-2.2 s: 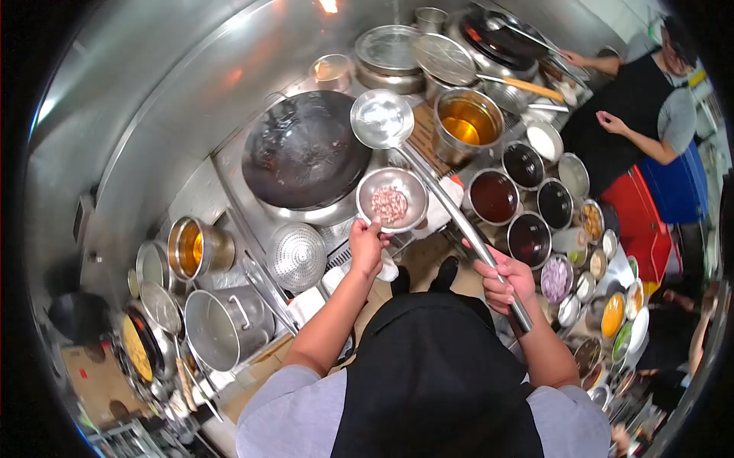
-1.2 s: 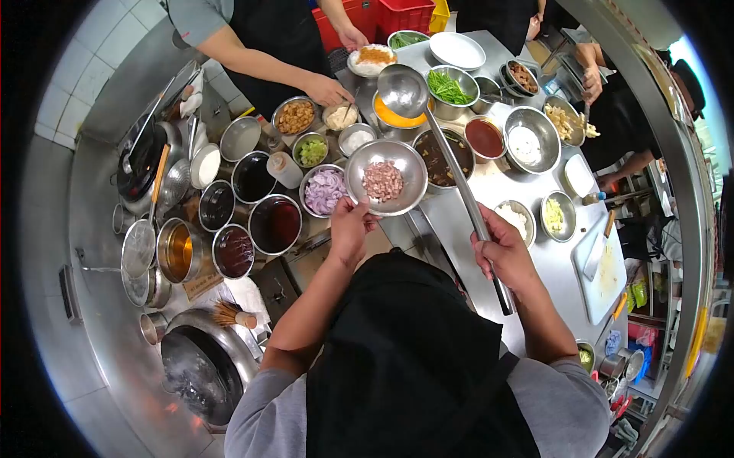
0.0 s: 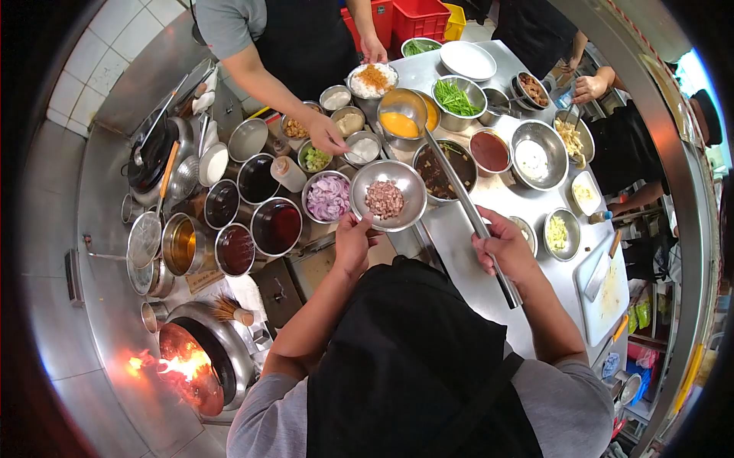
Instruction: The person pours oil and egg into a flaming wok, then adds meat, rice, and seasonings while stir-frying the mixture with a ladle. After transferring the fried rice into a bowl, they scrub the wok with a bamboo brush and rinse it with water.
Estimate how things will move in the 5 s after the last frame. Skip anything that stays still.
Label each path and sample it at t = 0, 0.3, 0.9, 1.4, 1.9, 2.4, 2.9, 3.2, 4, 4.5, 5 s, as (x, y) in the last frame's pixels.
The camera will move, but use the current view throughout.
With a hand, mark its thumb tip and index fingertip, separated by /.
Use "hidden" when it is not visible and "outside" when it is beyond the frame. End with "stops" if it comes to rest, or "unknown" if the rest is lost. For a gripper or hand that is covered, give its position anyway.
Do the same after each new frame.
long steel ladle: (439, 157) (464, 162) (484, 156) (476, 154) (462, 163) (478, 150) (470, 172) (321, 248) (182, 369) stops
small steel meat bowl: (388, 196) (389, 194) (398, 187) (407, 188) (404, 195) (412, 187) (392, 141) (286, 251) (247, 428) (256, 433) (223, 431)
left hand: (369, 212)/(367, 218) (369, 211)/(367, 216) (375, 201)/(371, 207) (388, 204)/(383, 211) (387, 210)/(380, 219) (393, 201)/(388, 207) (385, 160)/(379, 169) (289, 268)/(291, 273) (265, 435)/(270, 435) (272, 436)/(277, 437) (238, 436)/(246, 438)
right hand: (479, 245)/(473, 210) (508, 221)/(494, 197) (536, 201)/(506, 182) (529, 201)/(506, 181) (504, 215)/(490, 189) (539, 195)/(515, 178) (576, 252)/(541, 217) (452, 290)/(416, 265) (197, 354)/(193, 354) (195, 353)/(190, 350) (192, 345)/(189, 345)

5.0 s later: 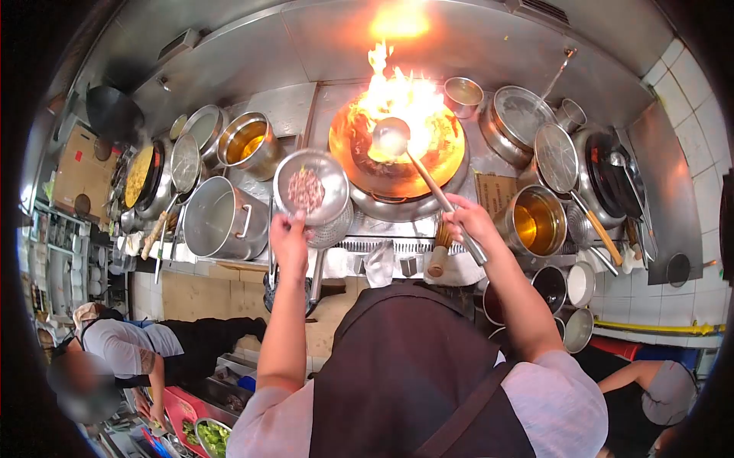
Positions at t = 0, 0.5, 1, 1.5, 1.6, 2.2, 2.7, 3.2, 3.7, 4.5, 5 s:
long steel ladle: (422, 172) (449, 168) (445, 161) (430, 178) (455, 167) (449, 168) (420, 189) (416, 194) (427, 224) (392, 224) (388, 187)
small steel meat bowl: (311, 187) (375, 117) (323, 160) (282, 446) (297, 457) hidden hidden hidden hidden hidden hidden
black wok: (397, 147) (397, 147) (397, 147) (397, 147) (397, 147) (397, 147) (397, 147) (397, 147) (393, 176) (393, 161) (390, 168)
left hand: (300, 212)/(295, 222) (372, 141)/(365, 140) (313, 190)/(310, 189) (300, 439)/(299, 438) (313, 450)/(314, 452) (301, 291)/(297, 285) (357, 428)/(397, 444) (405, 219)/(401, 202) (407, 229)/(393, 231) (383, 221)/(371, 222) (376, 240)/(366, 242)
right hand: (445, 219)/(442, 198) (470, 246)/(471, 214) (461, 225)/(461, 197) (484, 248)/(475, 219) (486, 224)/(481, 198) (474, 222)/(469, 195) (446, 247)/(439, 219) (439, 257)/(437, 225) (477, 309)/(471, 272) (420, 319)/(422, 281) (401, 283)/(410, 248)

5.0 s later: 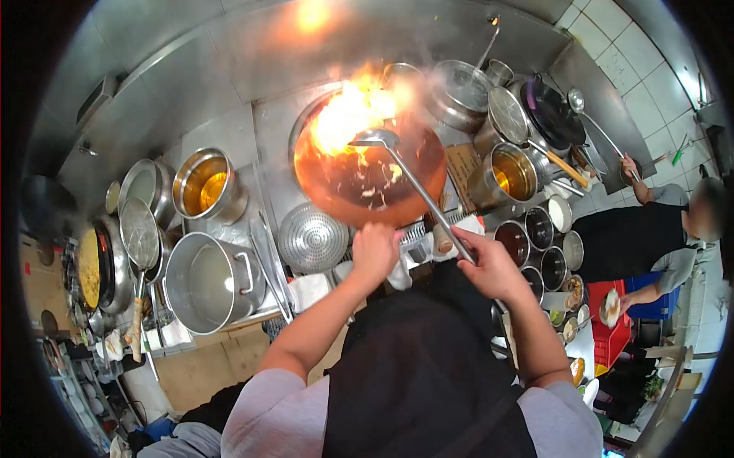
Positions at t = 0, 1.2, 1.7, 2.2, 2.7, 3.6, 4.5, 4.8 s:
long steel ladle: (413, 180) (432, 208) (444, 222) stops
black wok: (369, 166) (378, 136) stops
steel rice bowl: hidden hidden (489, 453) (489, 453) (501, 433) (545, 324) (550, 334) (550, 334)
small metal seasoning spoon: hidden hidden hidden (557, 381) (557, 381) hidden (555, 370) (549, 367)
left hand: (403, 236)/(390, 243) (390, 221)/(384, 195) (472, 316)/(476, 313) (508, 403)/(511, 401) (510, 416)/(505, 412) (532, 310)/(530, 308) (542, 318)/(540, 315) (542, 318)/(540, 315)
right hand: (461, 262)/(455, 229) (473, 270)/(474, 251) (488, 329)/(500, 317) (476, 445)/(473, 441) (485, 443)/(488, 440) (557, 358)/(557, 360) (541, 378)/(542, 375) (539, 373)/(538, 371)

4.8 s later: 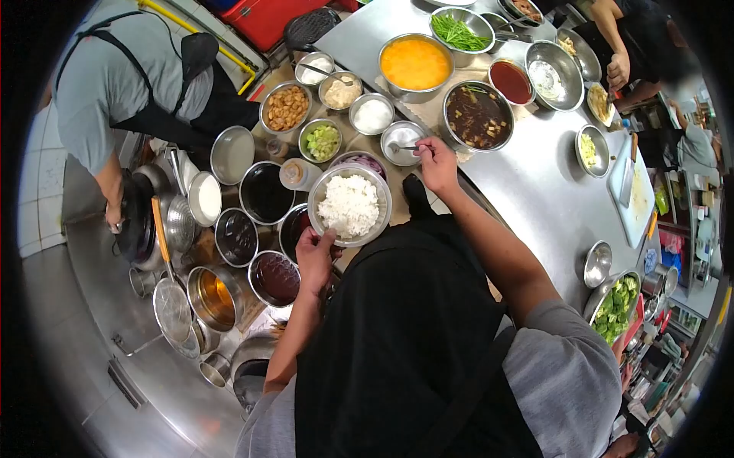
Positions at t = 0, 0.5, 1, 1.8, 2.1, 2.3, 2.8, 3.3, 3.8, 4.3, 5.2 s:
long steel ladle: (296, 344) (296, 344) (296, 344) (296, 344) (296, 344) (296, 344) (296, 344) (296, 344) (295, 350) (288, 354) (270, 407)
steel rice bowl: (350, 205) (347, 197) (346, 193) (333, 182) (328, 193) (332, 194) (339, 171) (296, 286) outside outside (419, 457)
small metal seasoning spoon: (406, 148) (410, 147) (375, 122) (350, 98) (344, 98) (345, 97) (351, 105) hidden hidden hidden hidden
left hand: (332, 229)/(329, 234) (335, 222)/(334, 225) (337, 218)/(336, 221) (337, 209)/(335, 215) (337, 226)/(337, 229) (341, 231)/(341, 232) (350, 208)/(350, 217) (325, 269)/(327, 279) (319, 447)/(326, 448) (293, 445)/(297, 447) (441, 424)/(442, 425)
right hand: (420, 148)/(418, 146) (446, 150)/(439, 147) (393, 121)/(389, 121) (374, 97)/(368, 95) (359, 95)/(356, 94) (360, 94)/(355, 95) (388, 97)/(382, 98) (404, 145)/(400, 130) (330, 321)/(306, 316) (322, 326)/(319, 321) (262, 415)/(270, 417)

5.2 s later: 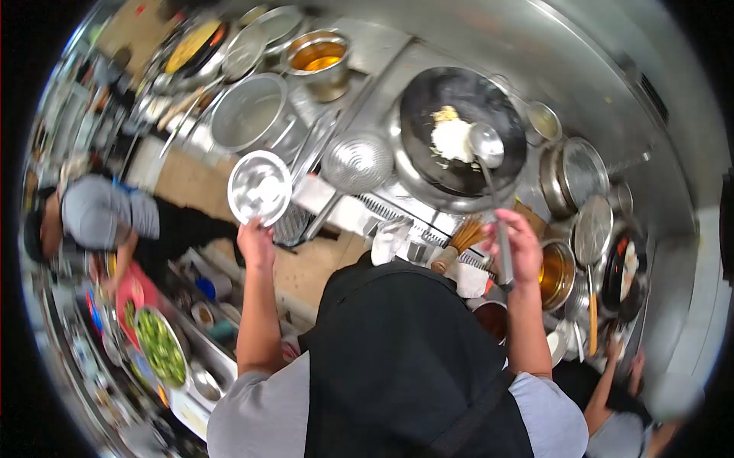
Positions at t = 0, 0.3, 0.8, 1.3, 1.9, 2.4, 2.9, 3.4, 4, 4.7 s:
long steel ladle: (491, 183) (518, 146) (502, 124) (508, 136) (506, 125) (505, 135) (512, 130) (488, 130) (508, 148) (506, 117)
black wok: (462, 131) (462, 131) (462, 131) (455, 142) (447, 158) (455, 151) (461, 135) (461, 128) (450, 166) (456, 147)
steel rice bowl: (259, 189) (228, 375) (207, 386) hidden hidden hidden hidden hidden hidden hidden
left hand: (257, 216)/(255, 210) (239, 377)/(237, 373) (265, 280)/(260, 272) (438, 195)/(427, 193) (413, 238)/(401, 238) (426, 217)/(414, 219) (439, 198)/(429, 198) (448, 191)/(436, 190) (453, 222)/(438, 221) (435, 225)/(428, 224)
right hand: (510, 226)/(497, 212) (528, 139)/(530, 145) (534, 71)/(537, 96) (556, 73)/(554, 94) (565, 28)/(564, 47) (547, 41)/(547, 65) (550, 46)/(553, 71) (507, 86)/(514, 108) (545, 55)/(557, 77) (543, 62)/(538, 83)

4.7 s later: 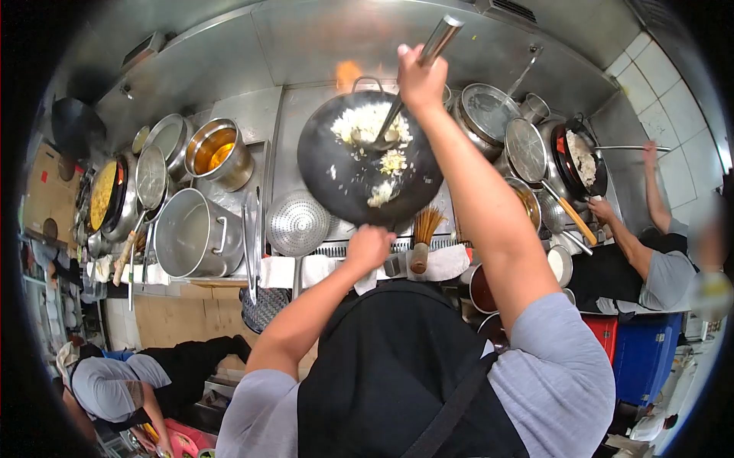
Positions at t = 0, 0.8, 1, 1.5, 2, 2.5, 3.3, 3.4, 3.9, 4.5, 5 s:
long steel ladle: (396, 110) (403, 96) (396, 111) (396, 114) (389, 117) (406, 112) (418, 140) (419, 149) (393, 138) (394, 105) (397, 100)
black wok: (370, 160) (368, 138) (366, 136) (364, 134) (361, 137) (362, 136) (372, 163) (377, 176) (373, 150) stops
left hand: (392, 236)/(385, 238) (384, 203)/(375, 209) (384, 202)/(375, 208) (387, 203)/(378, 209) (387, 202)/(378, 208) (386, 199)/(378, 205) (394, 226)/(383, 234) (397, 230)/(386, 239) (394, 216)/(381, 226) (389, 235)/(380, 240) (387, 234)/(377, 240)
right hand: (398, 49)/(404, 68) (408, 31)/(422, 54) (389, 91)/(402, 106) (399, 85)/(407, 100) (409, 91)/(414, 105) (444, 74)/(444, 91) (439, 55)/(454, 69) (432, 59)/(445, 72) (385, 67)/(397, 88) (404, 39)/(414, 54) (404, 44)/(414, 59)

